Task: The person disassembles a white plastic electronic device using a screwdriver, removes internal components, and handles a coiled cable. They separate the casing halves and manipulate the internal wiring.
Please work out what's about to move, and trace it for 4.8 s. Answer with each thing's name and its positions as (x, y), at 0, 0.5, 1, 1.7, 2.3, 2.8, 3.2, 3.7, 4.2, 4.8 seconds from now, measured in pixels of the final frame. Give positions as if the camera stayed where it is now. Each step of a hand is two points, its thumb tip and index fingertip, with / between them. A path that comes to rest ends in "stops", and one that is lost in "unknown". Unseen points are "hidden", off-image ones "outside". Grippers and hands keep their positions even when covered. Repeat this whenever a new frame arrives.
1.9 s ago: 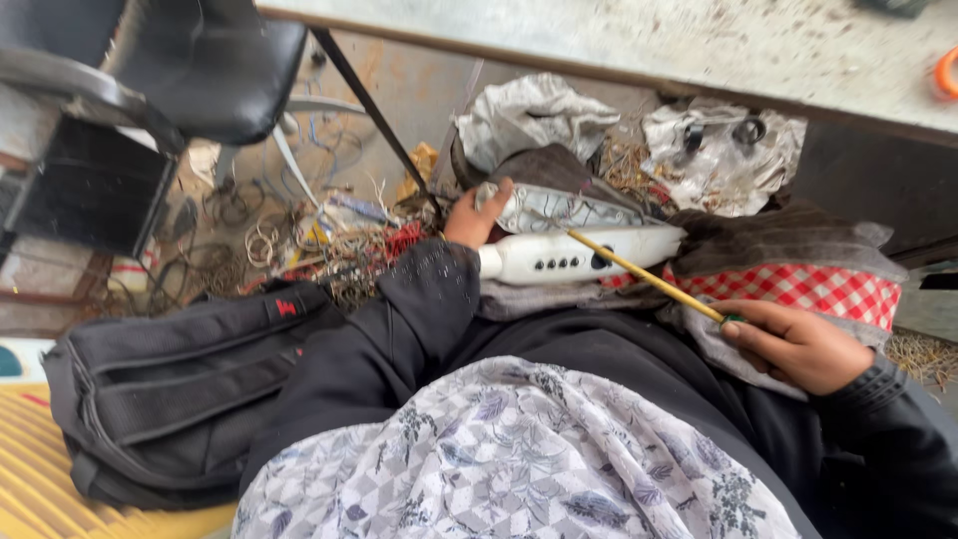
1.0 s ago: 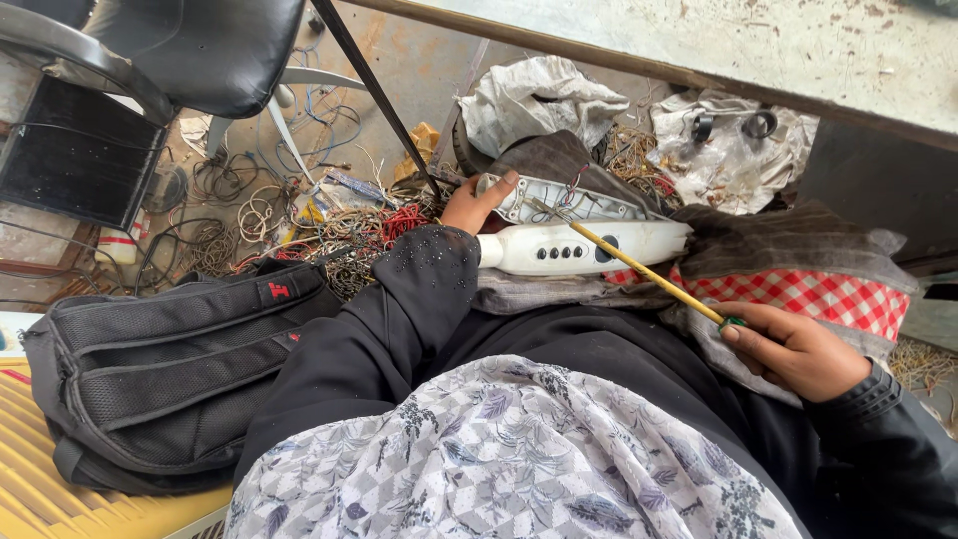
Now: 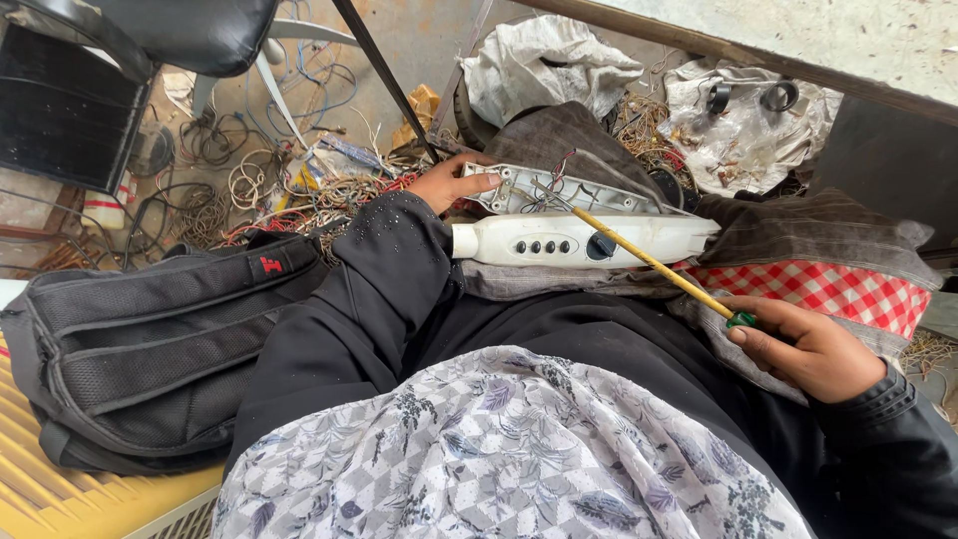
white casing half with wires: (557, 195) (554, 189) (556, 190) (559, 215) stops
long yellow-shaft screwdriver with green handle: (659, 268) (656, 264) (659, 265) (650, 262) (625, 242) (315, 36) (661, 259) (660, 281) (646, 327) (643, 329)
left hand: (494, 178)/(493, 166) (491, 178)/(494, 166) (501, 177)/(499, 154) (482, 136)/(472, 99) (609, 243)/(646, 225) (367, 97)/(403, 100) (575, 265)/(600, 242) (575, 280)/(595, 263) (584, 316)/(603, 306) (583, 317)/(588, 310)
right hand: (735, 333)/(721, 307) (733, 330)/(719, 305) (731, 330)/(720, 301) (726, 339)/(713, 300) (703, 333)/(687, 297) (675, 327)/(663, 290) (813, 312)/(827, 261) (781, 331)/(774, 274) (728, 378)/(700, 333) (715, 380)/(698, 333)

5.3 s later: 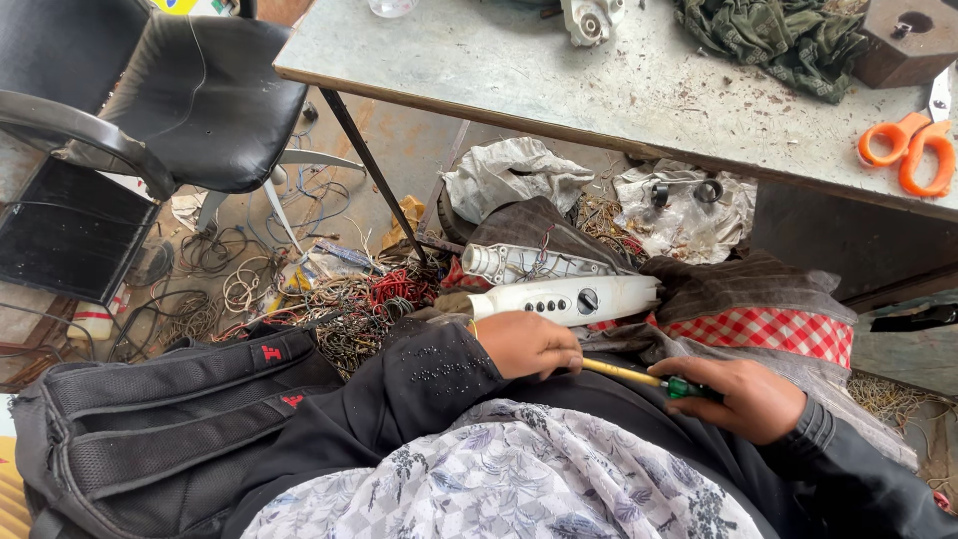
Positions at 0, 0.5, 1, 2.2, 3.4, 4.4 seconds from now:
white casing half with black buttons and dial: (563, 301) (563, 301) (563, 301) (563, 301) (565, 266) (671, 247)
white casing half with wires: (537, 265) (537, 265) (537, 265) (545, 261) (547, 261) (563, 263)
long yellow-shaft screwdriver with green handle: (621, 373) (626, 299) (621, 296) (615, 328) (625, 325) (635, 330)
left hand: (578, 364)/(574, 372) (489, 223)/(496, 209) (472, 216)/(484, 216) (497, 242)/(492, 241) (504, 261)/(503, 243) (521, 296)/(522, 251)
right hand: (670, 413)/(650, 365) (714, 375)/(706, 334) (704, 371)/(698, 329) (689, 380)/(668, 343) (694, 375)/(679, 346) (748, 400)/(701, 358)

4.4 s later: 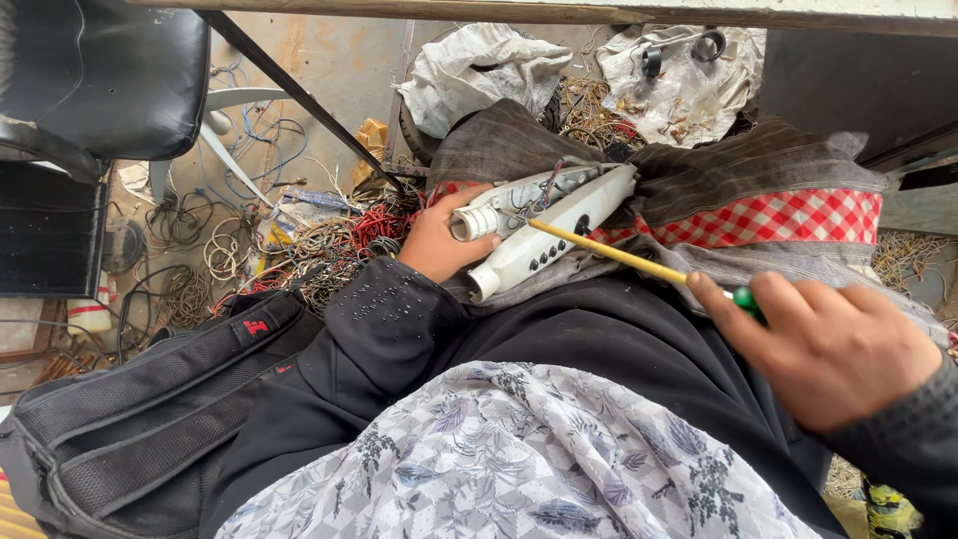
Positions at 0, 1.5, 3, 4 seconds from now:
white casing half with black buttons and dial: (554, 235) (498, 237) (443, 248) (423, 169)
white casing half with wires: (531, 198) (493, 201) (554, 241) (511, 220)
long yellow-shaft screwdriver with green handle: (629, 259) (664, 242) (776, 227) (651, 277)
left hand: (499, 240)/(492, 188) (430, 241)/(440, 191) (467, 355)/(488, 338) (405, 223)/(385, 182)
right hand: (765, 319)/(708, 279) (755, 328)/(742, 289) (847, 338)/(868, 333) (758, 360)/(736, 306)

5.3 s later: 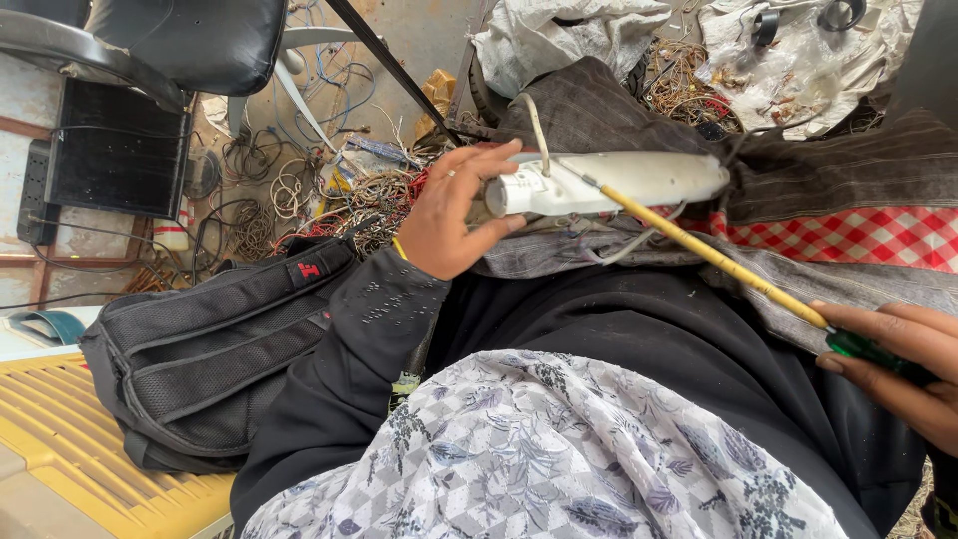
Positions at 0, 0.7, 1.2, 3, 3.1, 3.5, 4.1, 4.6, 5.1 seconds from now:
white casing half with black buttons and dial: hidden (570, 199) (576, 197) hidden (562, 245) (674, 284) stops
white casing half with wires: (606, 183) (533, 155) (540, 160) hidden (479, 209) (569, 196) stops
long yellow-shaft screwdriver with green handle: (721, 262) (695, 266) (688, 282) (692, 260) (683, 254) (740, 189) (671, 206) (446, 49) (756, 265)
left hand: (515, 222)/(510, 166) (447, 175)/(454, 155) (450, 185)/(458, 170) unknown
right hand: (823, 366)/(817, 305) (802, 368)/(789, 308) (787, 378)/(773, 315) (824, 381)/(821, 323) (818, 383)/(820, 329) (830, 356)/(822, 306) (801, 341)/(755, 309) (849, 309)/(824, 266) outside

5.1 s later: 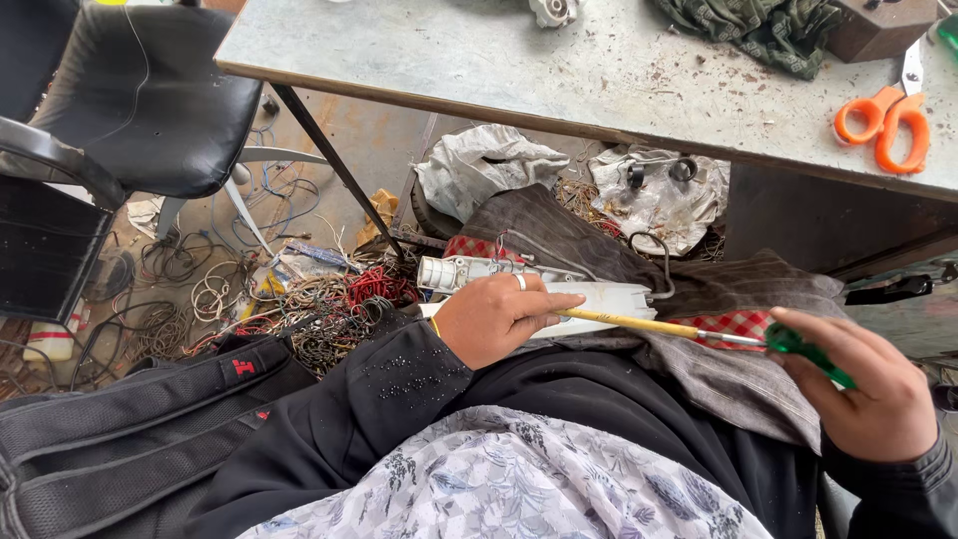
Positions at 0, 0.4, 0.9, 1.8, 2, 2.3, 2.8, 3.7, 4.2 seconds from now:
white casing half with black buttons and dial: (591, 307) (591, 307) (591, 307) (591, 307) (591, 307) (591, 307) (591, 307) (539, 295) (581, 289)
white casing half with wires: (486, 274) (486, 274) (486, 274) (486, 274) (486, 274) (486, 274) (525, 268) (532, 273) (536, 273)
long yellow-shaft screwdriver with green handle: (644, 323) (645, 321) (648, 361) (645, 383) (638, 393) (632, 366) (617, 351) (635, 363) (665, 354)
left hand: (555, 323)/(581, 299) (550, 318)/(576, 296) (577, 351)/(596, 335) (576, 369)/(576, 368) (580, 380)/(578, 379) (536, 298)/(549, 268) (472, 258)/(470, 246) (496, 286)/(496, 248) (486, 271)/(493, 245)
right hand: (784, 362)/(784, 310) (780, 370)/(772, 324) (762, 414)/(739, 367) (734, 446)/(718, 396) (696, 443)/(681, 388) (711, 428)/(699, 382) (694, 420)/(673, 372) (739, 423)/(712, 410) (769, 433)/(735, 395)

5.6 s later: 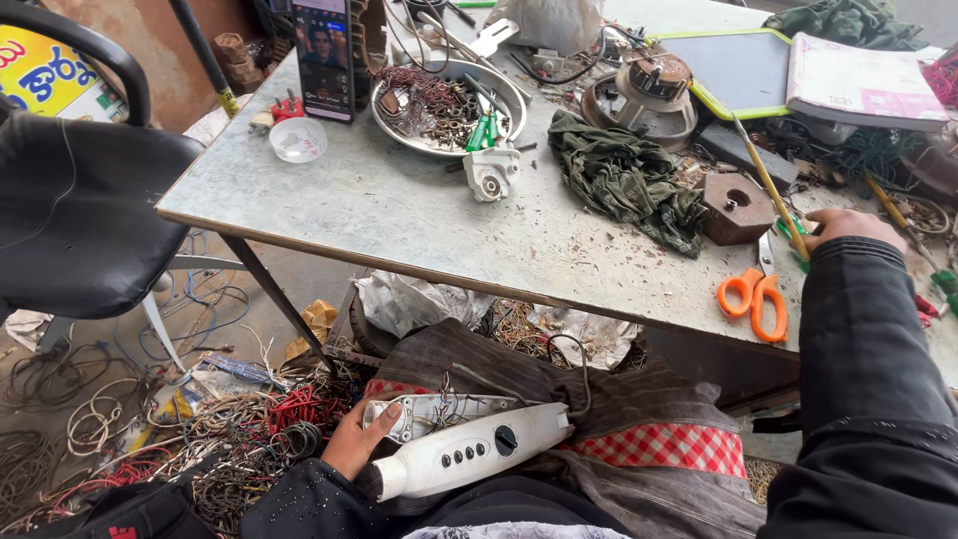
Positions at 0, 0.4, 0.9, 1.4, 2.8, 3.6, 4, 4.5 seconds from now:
white casing half with black buttons and dial: (472, 451) (463, 438) (482, 453) (486, 460) (502, 462) (464, 436) (436, 447) (388, 463)
white casing half with wires: (442, 412) (432, 402) (460, 402) (463, 409) (476, 426) (434, 394) (400, 406) (363, 413)
long yellow-shaft screwdriver with green handle: (771, 192) (791, 229) (791, 229) (791, 229) (791, 229) (791, 229) hidden hidden
short green-handled screwdriver: (787, 228) (862, 182) (591, 412) (510, 461) (521, 483) (677, 217) hidden hidden
left hand: (396, 408)/(400, 403) (382, 400)/(383, 398) (411, 428)/(409, 396) (420, 429)/(424, 394) (448, 489)/(458, 410) (406, 426)/(401, 385) (361, 433)/(356, 394) (270, 448)/(306, 405)
right hand: (794, 247)/(808, 217) (892, 204)/(894, 180) (625, 435)/(604, 422) (545, 482)/(525, 468) (546, 524)/(534, 475) (705, 243)/(699, 220) (608, 145)/(604, 132) (495, 203)/(490, 192)

